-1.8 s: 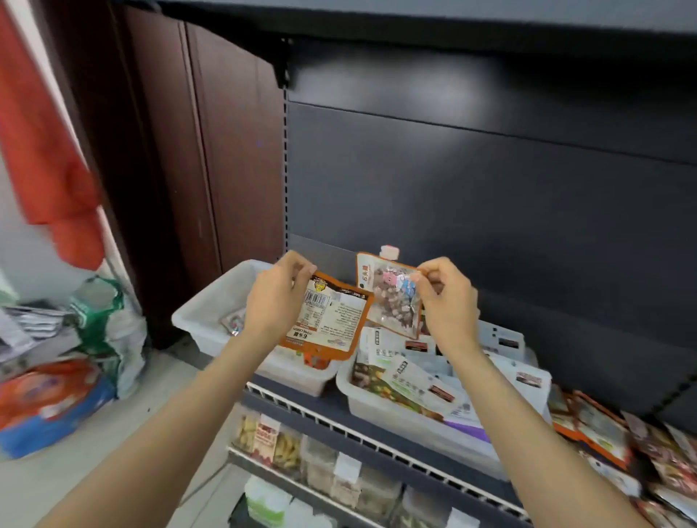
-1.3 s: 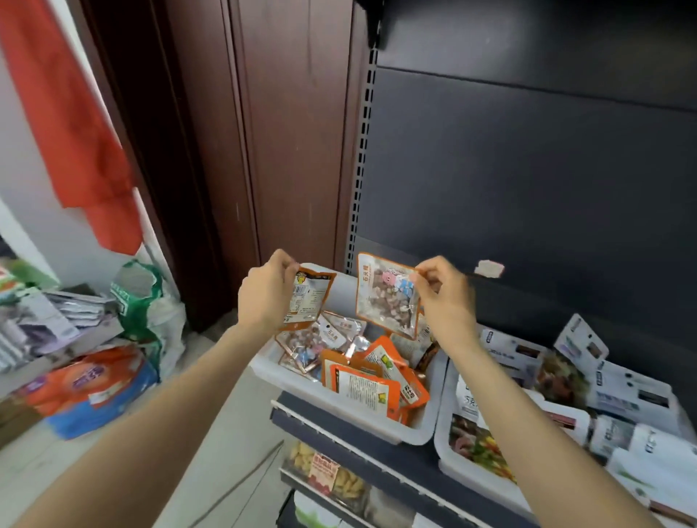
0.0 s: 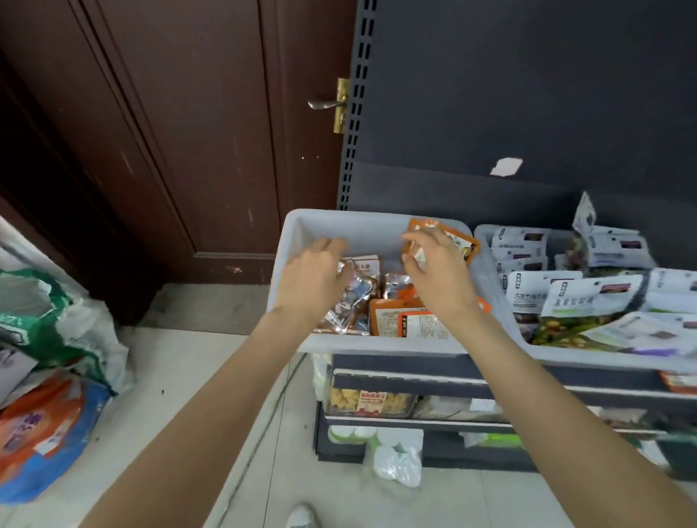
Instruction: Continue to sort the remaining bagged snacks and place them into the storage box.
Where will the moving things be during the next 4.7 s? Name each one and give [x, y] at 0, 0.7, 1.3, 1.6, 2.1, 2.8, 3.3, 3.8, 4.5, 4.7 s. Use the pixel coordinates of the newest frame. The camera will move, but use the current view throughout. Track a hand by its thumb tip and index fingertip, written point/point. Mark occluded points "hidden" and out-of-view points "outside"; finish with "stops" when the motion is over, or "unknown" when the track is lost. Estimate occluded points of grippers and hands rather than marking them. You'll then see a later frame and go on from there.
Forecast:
left hand: [349, 258]/[345, 241] outside outside outside outside outside/[694, 323] outside/[692, 317] outside/[687, 301] outside outside
right hand: [407, 252]/[403, 231] outside outside outside outside outside outside outside outside outside

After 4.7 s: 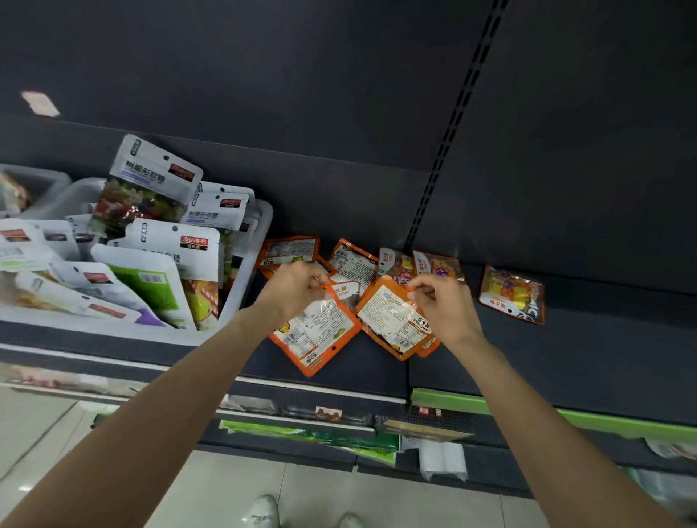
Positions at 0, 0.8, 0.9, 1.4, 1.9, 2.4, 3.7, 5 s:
orange snack packets with white labels: [316, 329] outside outside outside outside hidden hidden hidden
pair of orange-brown snack packets: [393, 317] [92, 211] outside outside outside outside outside hidden
left hand: [331, 295]/[330, 290] outside outside outside outside outside [84, 287]/[119, 277] [313, 290]/[327, 254]
right hand: [413, 293]/[405, 286] [143, 165]/[128, 157] [45, 146]/[29, 136] outside outside outside [158, 338]/[185, 314] [390, 307]/[396, 269]

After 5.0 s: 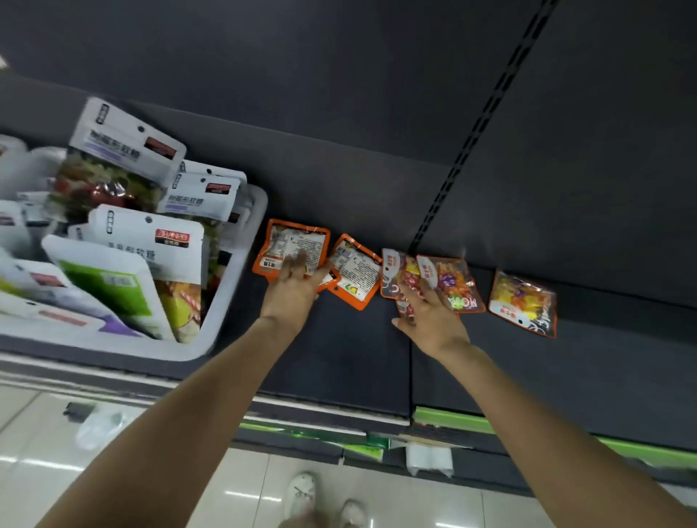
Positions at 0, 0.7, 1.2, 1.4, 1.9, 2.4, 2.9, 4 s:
orange packet of multicolored candy: [294, 248] [310, 266] [344, 266] [341, 263] [346, 259] [346, 288] [330, 328] outside
orange Mosaic candy packets: [423, 279] [435, 298] [433, 303] [433, 300] [438, 275] [428, 302] [410, 318] outside
left hand: [310, 290]/[327, 251] [308, 312]/[316, 295] [335, 307]/[352, 269] [318, 299]/[333, 277] [326, 264]/[331, 259] [337, 252]/[345, 255] [317, 291]/[323, 290] unknown
right hand: [394, 314]/[402, 272] [386, 324]/[390, 290] [397, 333]/[421, 280] [414, 323]/[419, 285] [456, 287]/[447, 273] [456, 283]/[444, 269] [426, 292]/[413, 282] outside

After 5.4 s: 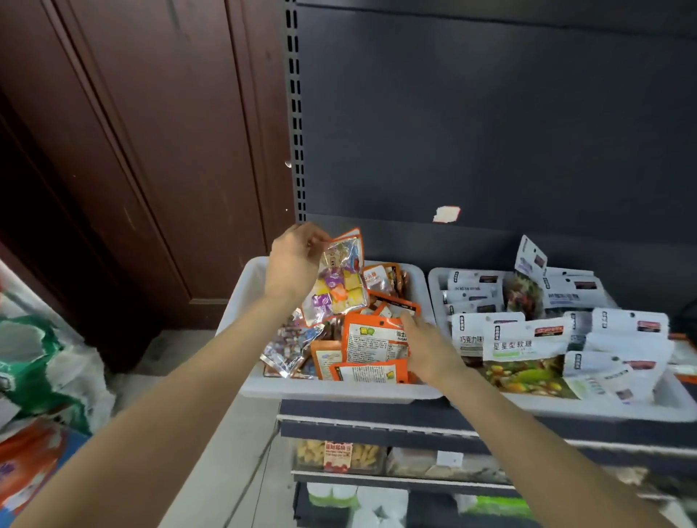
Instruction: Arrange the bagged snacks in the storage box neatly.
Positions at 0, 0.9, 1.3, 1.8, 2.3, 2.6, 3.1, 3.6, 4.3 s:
orange packet of multicolored candy: [337, 278] [361, 309] hidden hidden hidden hidden hidden hidden hidden
orange Mosaic candy packets: [376, 340] [391, 333] [398, 336] stops
orange snack packet with white label: [694, 360] [694, 360] [694, 360] [694, 360] [687, 352] [638, 353] [607, 363] [663, 344] outside
left hand: [314, 241]/[326, 241] [372, 286]/[375, 284] [389, 282]/[391, 272] [681, 330]/[681, 322] outside outside outside/[664, 334] outside outside
right hand: [391, 359]/[391, 309] [403, 314]/[415, 295] [434, 295]/[438, 270] outside outside outside outside outside outside

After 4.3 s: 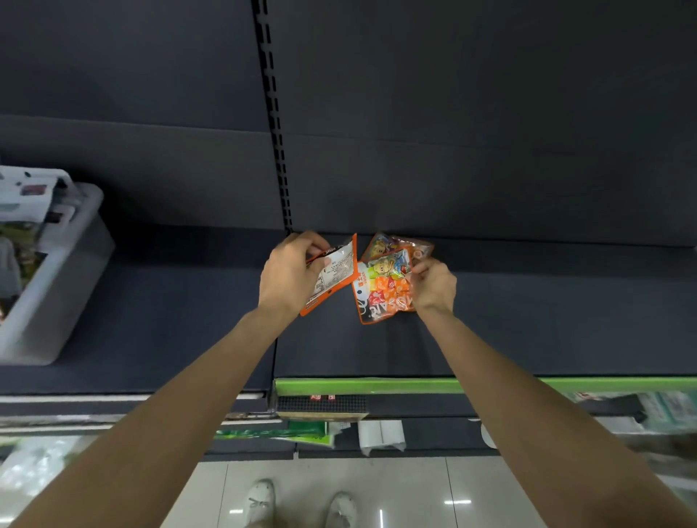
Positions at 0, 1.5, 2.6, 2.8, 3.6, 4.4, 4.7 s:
orange snack packet with white label: [332, 273] outside outside outside hidden hidden hidden
Mosaic packet of orange candy: [384, 286] outside outside outside outside hidden hidden
white plastic box of white pouches: [44, 272] [44, 272] [44, 272] [44, 272] [44, 272] outside outside
left hand: [323, 258]/[326, 250] outside outside outside outside outside outside
right hand: [418, 274]/[413, 272] outside outside outside outside outside/[3, 248] [1, 292]/[6, 249]

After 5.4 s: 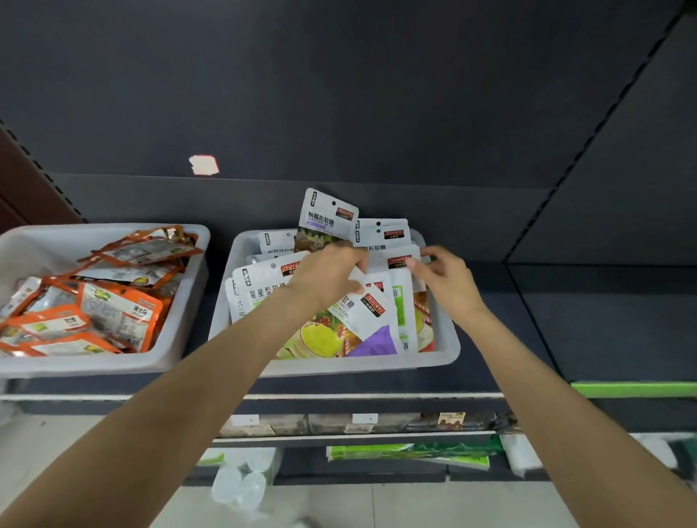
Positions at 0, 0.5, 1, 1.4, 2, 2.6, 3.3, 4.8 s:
white pouch with green back label: [400, 307] [400, 307] [408, 326] [399, 277] [415, 297] [372, 265] [409, 287] [398, 271]
white pouch with yellow cup picture: [408, 283] [416, 291] [426, 291] [444, 270] [430, 270] [425, 279] [425, 264] [407, 272]
left hand: [362, 283]/[363, 264] [376, 300]/[384, 269] [392, 295]/[392, 288] [372, 230]/[373, 230] [388, 268]/[396, 236] [351, 208]/[339, 215] [432, 258]/[435, 234] [393, 260]/[373, 176]
right hand: [407, 259]/[410, 253] [431, 271]/[424, 272] [461, 267]/[452, 270] [481, 249]/[475, 254] [449, 267]/[449, 256] [458, 254]/[461, 253] [444, 216]/[437, 219] [433, 222]/[427, 221]

